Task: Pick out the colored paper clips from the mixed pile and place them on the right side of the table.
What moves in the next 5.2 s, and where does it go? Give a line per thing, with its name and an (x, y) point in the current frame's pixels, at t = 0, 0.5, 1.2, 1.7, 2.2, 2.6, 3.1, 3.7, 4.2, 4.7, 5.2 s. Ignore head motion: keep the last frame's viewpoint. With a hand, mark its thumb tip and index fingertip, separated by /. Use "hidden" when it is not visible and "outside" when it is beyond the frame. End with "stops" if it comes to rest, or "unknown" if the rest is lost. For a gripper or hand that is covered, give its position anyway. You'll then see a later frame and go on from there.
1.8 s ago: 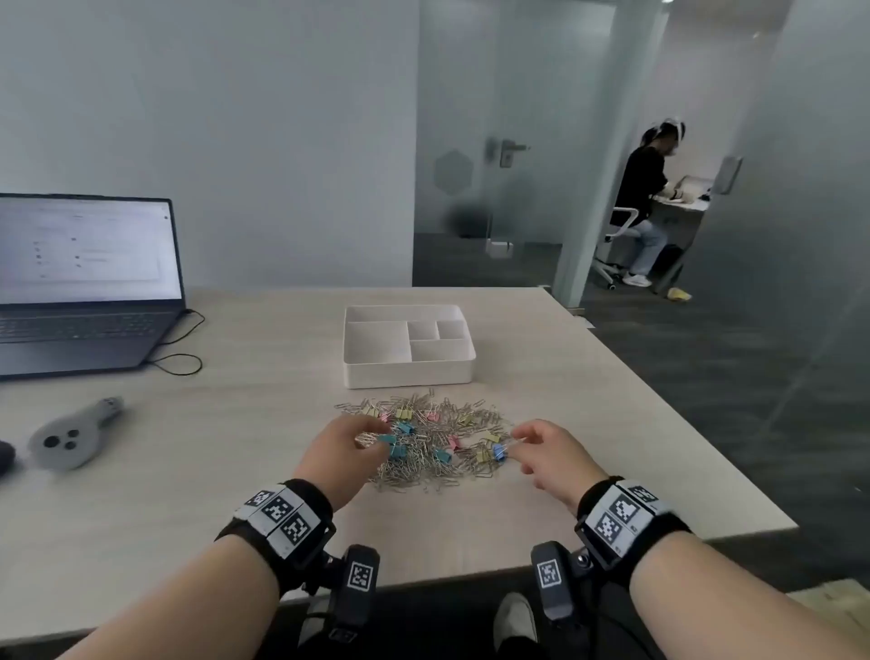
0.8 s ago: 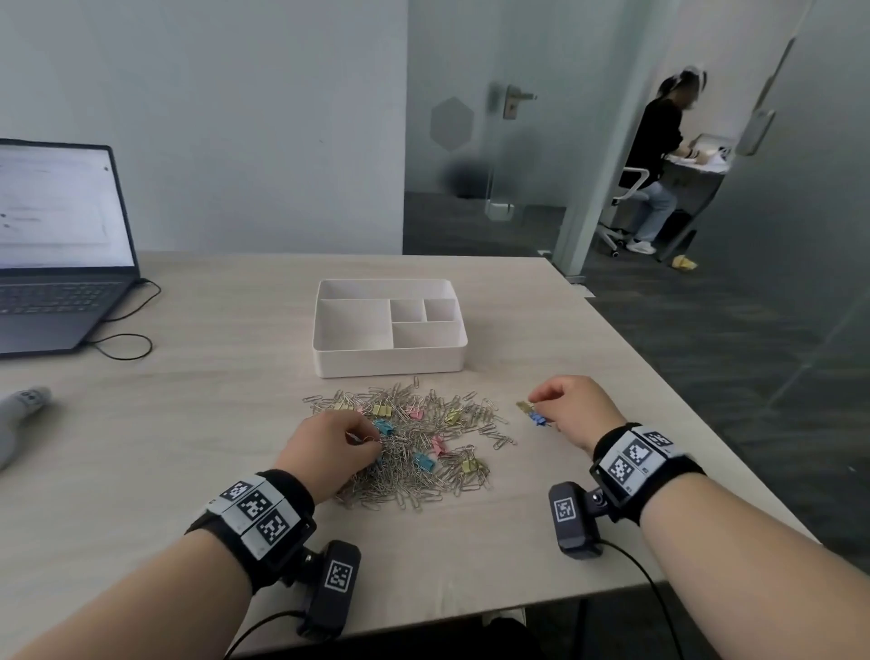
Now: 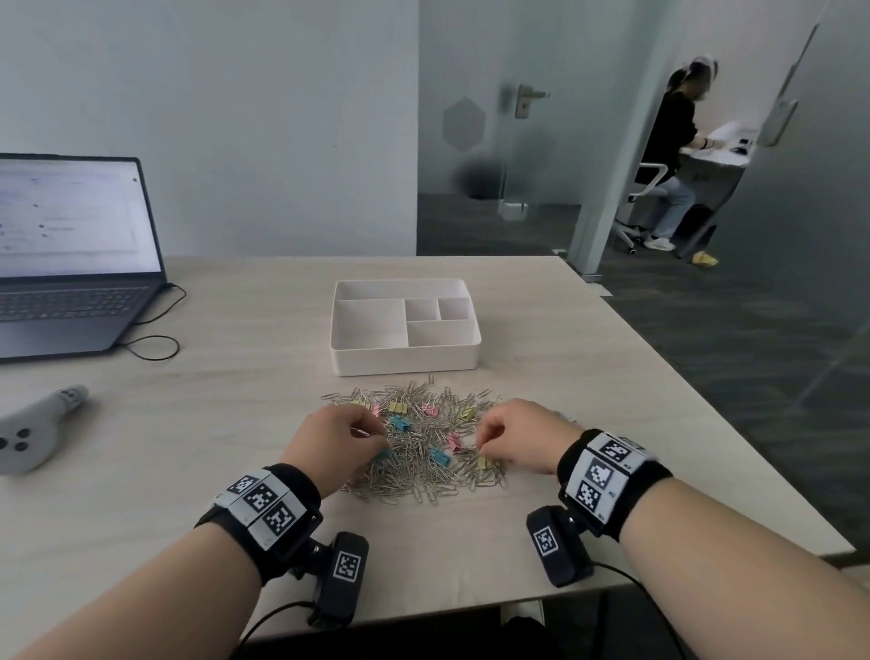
yellow binder clip: (485, 463) (528, 426) (447, 436) (438, 429) (429, 422) (430, 427) (431, 432) (551, 445) hidden hidden hidden
teal binder clip: (440, 457) (440, 457) (440, 457) (440, 457) (440, 457) (440, 457) (440, 457) (440, 457) (440, 457) (440, 457) (482, 446)
left hand: (382, 440)/(383, 441) (374, 442)/(384, 440) (447, 447)/(445, 415) (426, 428)/(436, 415) (427, 424)/(430, 415) (411, 419)/(414, 414) (433, 435)/(429, 432) (372, 431)/(376, 431) (387, 443)/(389, 437) (376, 432)/(380, 434) (376, 432)/(380, 429)
right hand: (482, 450)/(478, 449) (540, 423)/(534, 419) (458, 436)/(459, 426) (452, 438)/(449, 427) (436, 441)/(436, 421) (442, 441)/(440, 417) (432, 442)/(437, 434) (544, 421)/(546, 425) (448, 433)/(434, 431) (460, 430)/(449, 444) (443, 439)/(441, 449)

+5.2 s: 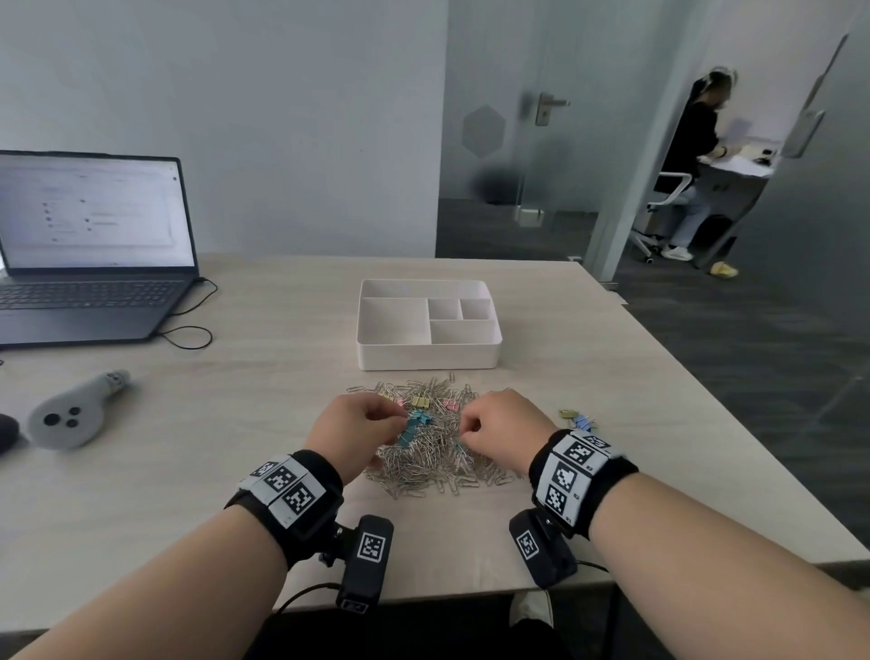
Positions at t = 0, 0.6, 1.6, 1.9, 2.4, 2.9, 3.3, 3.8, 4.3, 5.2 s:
teal binder clip: (504, 441) (551, 430) hidden hidden hidden hidden hidden hidden hidden hidden
teal binder clip: (406, 435) (449, 429) (549, 424) (586, 428) hidden hidden hidden hidden hidden hidden
yellow binder clip: (488, 410) (488, 410) (488, 410) (488, 410) (488, 410) (480, 397) (456, 403) (472, 395) (494, 408) (494, 413)
pink binder clip: (453, 404) (453, 404) (453, 404) (453, 404) (453, 404) (453, 404) (455, 398) (459, 389) (465, 397) (476, 413)
left hand: (401, 423)/(406, 420) (437, 421)/(442, 419) (458, 432)/(462, 430) (418, 407)/(424, 406) (388, 382)/(392, 368) (413, 403)/(409, 401) (411, 406)/(410, 400) (401, 406)/(394, 398) (417, 398)/(420, 390) (474, 415)/(465, 415)
right hand: (465, 432)/(463, 442) (561, 422)/(553, 426) (535, 441)/(530, 421) (578, 442)/(573, 421) (503, 404)/(491, 392) (488, 386)/(475, 391) (457, 392)/(452, 393) (471, 378)/(461, 383) (493, 396)/(487, 397) (491, 401)/(486, 399)

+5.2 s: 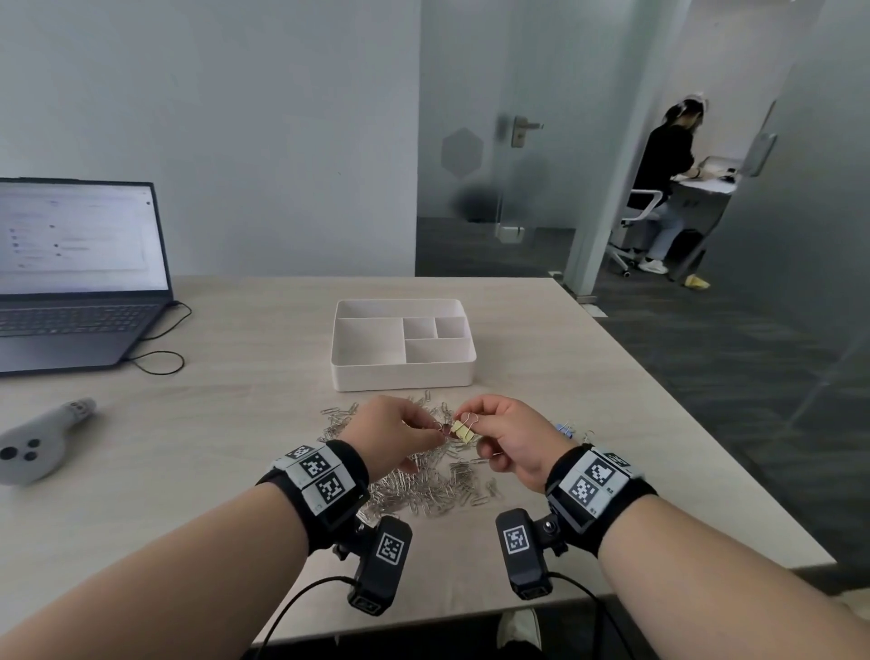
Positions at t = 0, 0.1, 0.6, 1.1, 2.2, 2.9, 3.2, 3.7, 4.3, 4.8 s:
yellow binder clip: (464, 431) (467, 435) (472, 461) (508, 453) (619, 448) hidden hidden hidden hidden hidden
pink binder clip: (447, 431) (449, 435) (455, 464) hidden hidden (569, 432) hidden hidden hidden hidden
teal binder clip: (398, 439) (398, 439) (398, 439) (398, 439) (398, 439) (398, 439) (398, 439) (414, 432) (434, 422) (446, 419)
left hand: (445, 434)/(436, 434) (441, 432)/(434, 432) (435, 434)/(431, 437) (411, 423)/(414, 424) (509, 461)/(499, 448) (388, 424)/(392, 425) (354, 412)/(363, 401) (371, 422)/(405, 409) (398, 413)/(402, 410) (438, 416)/(437, 423)
right hand: (463, 419)/(457, 418) (463, 421)/(460, 421) (466, 447)/(462, 448) (505, 438)/(501, 441) (507, 461)/(499, 438) (564, 447)/(560, 433) (493, 435)/(493, 432) (407, 442)/(380, 446) (446, 413)/(426, 407) (437, 436)/(441, 421)

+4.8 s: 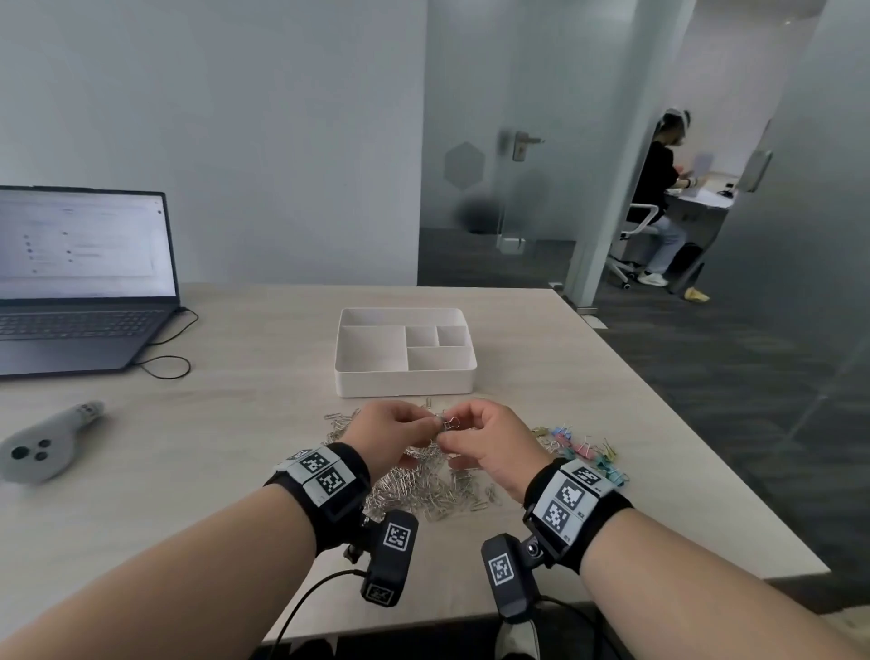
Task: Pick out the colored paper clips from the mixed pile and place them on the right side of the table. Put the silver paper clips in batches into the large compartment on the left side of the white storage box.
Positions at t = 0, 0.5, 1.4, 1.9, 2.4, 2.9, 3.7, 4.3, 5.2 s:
teal binder clip: (447, 425) (485, 434) (547, 450) hidden hidden hidden hidden hidden hidden
bunch of silver paper clips: hidden hidden hidden hidden hidden (390, 452) (384, 374) (371, 354) (370, 361)
pile of silver paper clips: (426, 471) (426, 471) (426, 471) (426, 471) (397, 459) (389, 466) (384, 453) (384, 453) (397, 464)
left hand: (439, 422)/(438, 429) (424, 425)/(422, 429) (432, 442)/(432, 446) (375, 462)/(338, 419) (377, 504)/(361, 433) (373, 466)/(376, 455) (355, 373)/(356, 369) (363, 343)/(365, 339) (384, 503)/(395, 425)
right hand: (438, 441)/(442, 426) (463, 446)/(466, 446) (544, 460)/(540, 454) (551, 444)/(549, 433) (436, 500)/(444, 429) (402, 470)/(400, 444) (402, 393)/(399, 380) (375, 354)/(375, 344) (408, 488)/(399, 421)

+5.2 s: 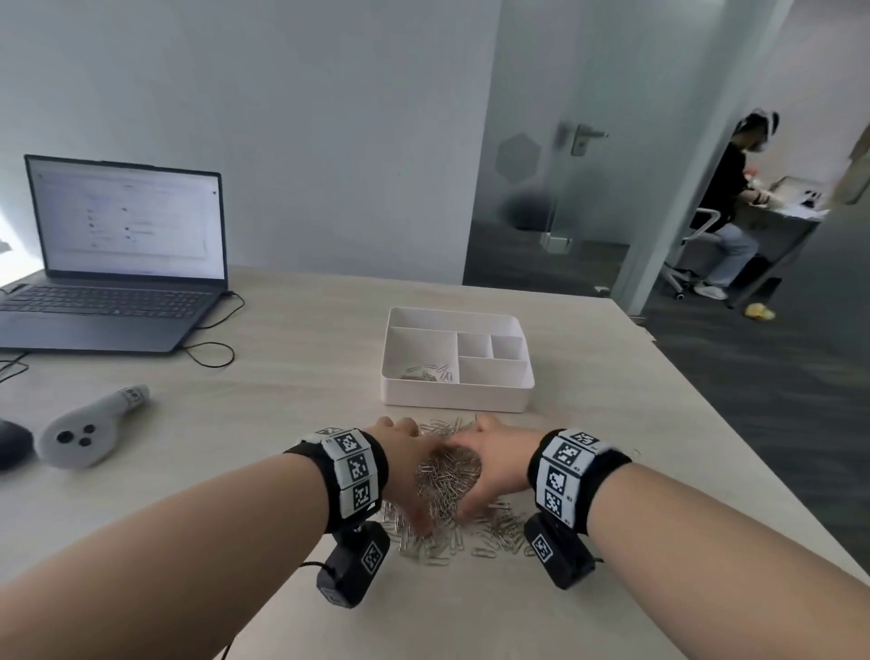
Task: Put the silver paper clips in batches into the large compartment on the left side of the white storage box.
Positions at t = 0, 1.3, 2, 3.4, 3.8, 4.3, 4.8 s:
bunch of silver paper clips: (446, 467) (439, 433) (421, 351) hidden hidden hidden hidden
bunch of silver paper clips: hidden hidden hidden hidden hidden (436, 480) (425, 455)
bunch of silver paper clips: hidden hidden hidden hidden hidden (460, 480) (465, 457)
pile of silver paper clips: (447, 494) (436, 499) (436, 499) (450, 501) (451, 501) (448, 517) (448, 495)
left hand: (429, 535)/(442, 444) (426, 444)/(426, 435) (413, 351)/(412, 344) (411, 541)/(417, 445) (407, 556)/(407, 467) (439, 510)/(440, 470) (427, 468)/(427, 461)
right hand: (458, 522)/(447, 439) (460, 446)/(450, 434) (433, 355)/(431, 345) (487, 485)/(489, 439) (491, 561)/(479, 464) (453, 512)/(447, 480) (465, 472)/(456, 462)

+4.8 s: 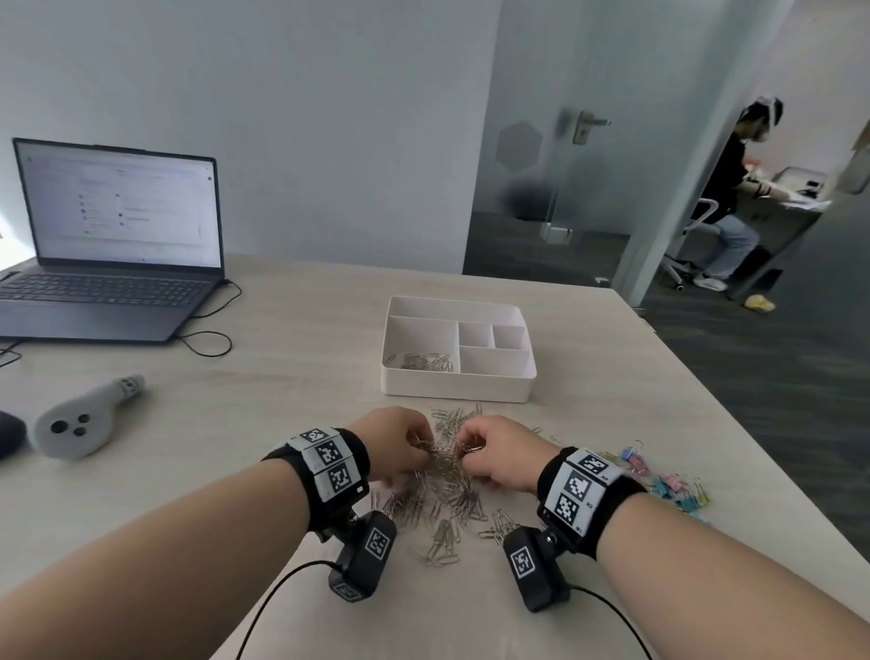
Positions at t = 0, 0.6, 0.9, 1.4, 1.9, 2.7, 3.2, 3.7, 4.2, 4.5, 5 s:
bunch of silver paper clips: (426, 445) (421, 343) (415, 357) hidden hidden hidden hidden hidden hidden hidden hidden
bunch of silver paper clips: (466, 448) (468, 411) (465, 396) (425, 336) hidden hidden hidden hidden hidden hidden hidden
pile of silver paper clips: (442, 493) (442, 493) (442, 493) (442, 493) (442, 493) (442, 493) (442, 493) (469, 476) (465, 475) (468, 478) (478, 478)
left hand: (428, 458)/(428, 451) (422, 347)/(419, 343) (418, 332)/(414, 326) (382, 363)/(386, 370) (403, 439)/(401, 434) (425, 462)/(437, 448) (429, 460)/(423, 428) (459, 444)/(437, 405) (455, 431)/(448, 397) (459, 445)/(462, 404) (469, 447)/(469, 403)
right hand: (467, 463)/(457, 452) (459, 427)/(457, 421) (453, 414)/(454, 406) (422, 342)/(421, 336) (500, 390)/(482, 392) (519, 477)/(498, 458) (543, 453)/(540, 434) (493, 441)/(497, 409) (473, 415)/(465, 399) (465, 436)/(456, 405) (487, 420)/(474, 406)

